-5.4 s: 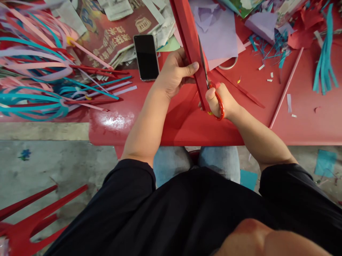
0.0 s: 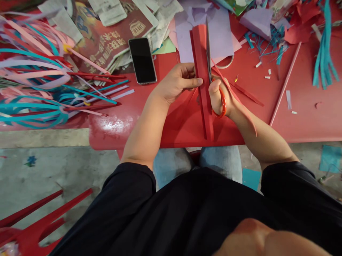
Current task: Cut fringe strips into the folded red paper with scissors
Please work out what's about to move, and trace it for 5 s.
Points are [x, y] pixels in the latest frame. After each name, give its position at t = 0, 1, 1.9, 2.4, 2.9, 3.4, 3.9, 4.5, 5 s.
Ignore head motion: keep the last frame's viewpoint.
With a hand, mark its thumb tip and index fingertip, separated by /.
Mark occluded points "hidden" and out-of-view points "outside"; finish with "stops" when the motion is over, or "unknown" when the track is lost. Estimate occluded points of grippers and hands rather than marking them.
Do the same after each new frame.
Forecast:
folded red paper: [204, 80] [197, 80] [192, 75] [193, 76] [195, 80] [199, 85] [210, 83] [156, 97] [164, 69]
red and yellow handled scissors: [212, 80] hidden [216, 73] [218, 71] [213, 71] [219, 69] [232, 72] [202, 93] [197, 83]
thin red paper strip: [236, 98] [243, 91] stops
left hand: [206, 80]/[202, 77] [192, 58]/[194, 63] [196, 70]/[191, 74] [190, 67]/[189, 72] [201, 80]/[198, 77] [194, 77]/[193, 75] [214, 83]/[214, 76] [155, 87]/[151, 88] [179, 96]/[178, 87]

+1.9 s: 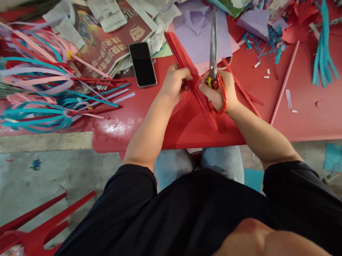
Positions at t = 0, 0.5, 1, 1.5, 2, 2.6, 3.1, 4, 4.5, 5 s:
folded red paper: [191, 77] [192, 78] [194, 82] [198, 87] [209, 85] [156, 100] [163, 72] [106, 50] [128, 58] [133, 62]
red and yellow handled scissors: [214, 75] [216, 73] [211, 73] [218, 70] [230, 74] [201, 94] [196, 84] [185, 122] [187, 117] [186, 117]
left hand: [195, 72]/[190, 76] [189, 69]/[188, 74] [200, 81]/[197, 79] [193, 79]/[192, 77] [212, 85]/[213, 77] [155, 91]/[151, 91] [179, 98]/[178, 89] [141, 73]/[134, 60] [162, 88]/[150, 74] [163, 89]/[150, 76]
right hand: [196, 84]/[204, 88] [195, 77]/[205, 88] [193, 82]/[205, 91] [205, 77]/[215, 94] [218, 69]/[221, 84] [185, 110]/[186, 96] [179, 101]/[188, 90] [184, 139]/[181, 129] [186, 137]/[183, 126] [187, 140]/[184, 127]

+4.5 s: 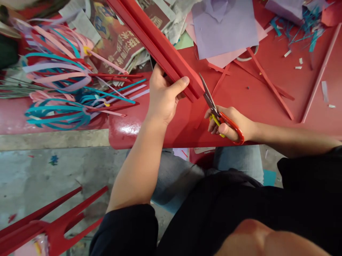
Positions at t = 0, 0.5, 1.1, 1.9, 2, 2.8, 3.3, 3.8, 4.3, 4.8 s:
folded red paper: [156, 44] [160, 49] [165, 55] [166, 55] [167, 55] [168, 56] [172, 56] [177, 59] stops
left hand: [189, 79]/[175, 64] [190, 80]/[175, 67] [190, 82]/[178, 67] [191, 83]/[181, 67] [191, 83]/[181, 69] [189, 84]/[180, 69] [197, 87]/[186, 71] [203, 89]/[194, 79] [203, 91]/[194, 82] [203, 91]/[195, 83]
right hand: [219, 133]/[207, 122] [221, 137]/[209, 123] [227, 135]/[215, 130] [221, 123]/[212, 126] [220, 123]/[213, 127] [214, 126]/[216, 127] [226, 132]/[213, 126] [222, 122]/[217, 127] [216, 123]/[217, 125] [225, 132]/[214, 126]

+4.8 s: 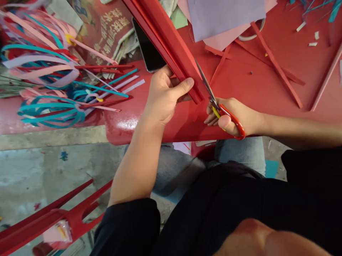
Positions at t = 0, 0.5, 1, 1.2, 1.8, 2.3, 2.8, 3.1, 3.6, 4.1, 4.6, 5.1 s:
folded red paper: [163, 41] [164, 41] [178, 43] [177, 43] [179, 47] [178, 47] [171, 55] [173, 56] [176, 55] [177, 55] [179, 57] [183, 58]
red and yellow handled scissors: [215, 104] [216, 107] [218, 104] [218, 103] [218, 102] [218, 102] [216, 108] [218, 107] [220, 106] [219, 104] [218, 107] [222, 105]
left hand: [198, 78]/[188, 70] [198, 80]/[187, 70] [209, 89]/[199, 81] [210, 90]/[201, 83] [212, 92]/[202, 85] [211, 94]/[202, 89] [186, 69]/[181, 69] [196, 77]/[191, 78] [201, 81]/[194, 84] [202, 81]/[195, 84] [208, 87]/[198, 89] [214, 95]/[207, 94]
right hand: [221, 125]/[212, 119] [224, 123]/[217, 123] [223, 120]/[217, 118] [220, 123]/[217, 118] [218, 117]/[213, 118] [215, 114]/[215, 119] [217, 129]/[216, 121] [221, 129]/[215, 117] [220, 120]/[218, 120] [217, 118]/[215, 121] [223, 128]/[207, 119] [226, 122]/[216, 118]

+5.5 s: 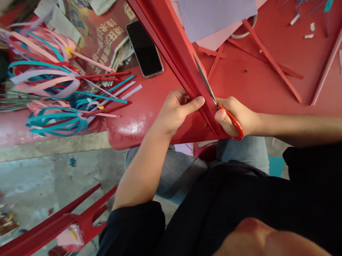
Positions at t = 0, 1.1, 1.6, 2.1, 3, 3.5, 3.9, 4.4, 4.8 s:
folded red paper: [179, 64] [185, 78] [187, 77] [187, 79] [197, 90] [202, 100] [207, 103] stops
red and yellow handled scissors: [217, 105] [214, 107] [216, 107] [215, 109] [218, 104] [219, 103] [222, 100] [223, 98] [223, 92]
left hand: [210, 97]/[204, 95] [197, 90]/[193, 89] [199, 93]/[196, 93] [198, 97]/[198, 97] [211, 103]/[206, 104] [215, 109]/[206, 111] [219, 111]/[210, 113] [218, 113]/[210, 114] [220, 115]/[212, 117]
right hand: [215, 115]/[216, 118] [222, 129]/[203, 119] [218, 118]/[206, 123] [221, 130]/[202, 120] [215, 115]/[212, 119] [226, 120]/[205, 118] [223, 104]/[207, 120] [228, 108]/[212, 116] [223, 90]/[217, 108]

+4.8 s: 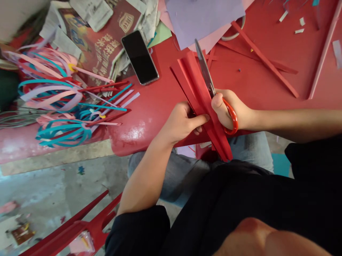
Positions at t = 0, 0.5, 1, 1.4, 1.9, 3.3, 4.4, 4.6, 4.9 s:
folded red paper: [202, 108] [186, 90] [194, 88] [144, 62] [106, 57] [130, 54] [135, 56] [134, 56] [132, 56]
red and yellow handled scissors: [214, 94] [209, 87] [217, 75] [209, 93] [204, 113] [205, 115] [204, 112] stops
left hand: [215, 116]/[207, 118] [197, 92]/[191, 99] [212, 109]/[211, 104] [170, 82]/[167, 84] [130, 64]/[127, 67] [159, 75]/[143, 68] [173, 82]/[147, 68] stops
right hand: [213, 93]/[212, 110] [196, 100]/[210, 106] [201, 80]/[209, 87] [210, 100]/[202, 101] [205, 133]/[206, 126] [204, 136]/[213, 130] [203, 126]/[213, 127] [202, 122]/[210, 125] [201, 122]/[207, 122]

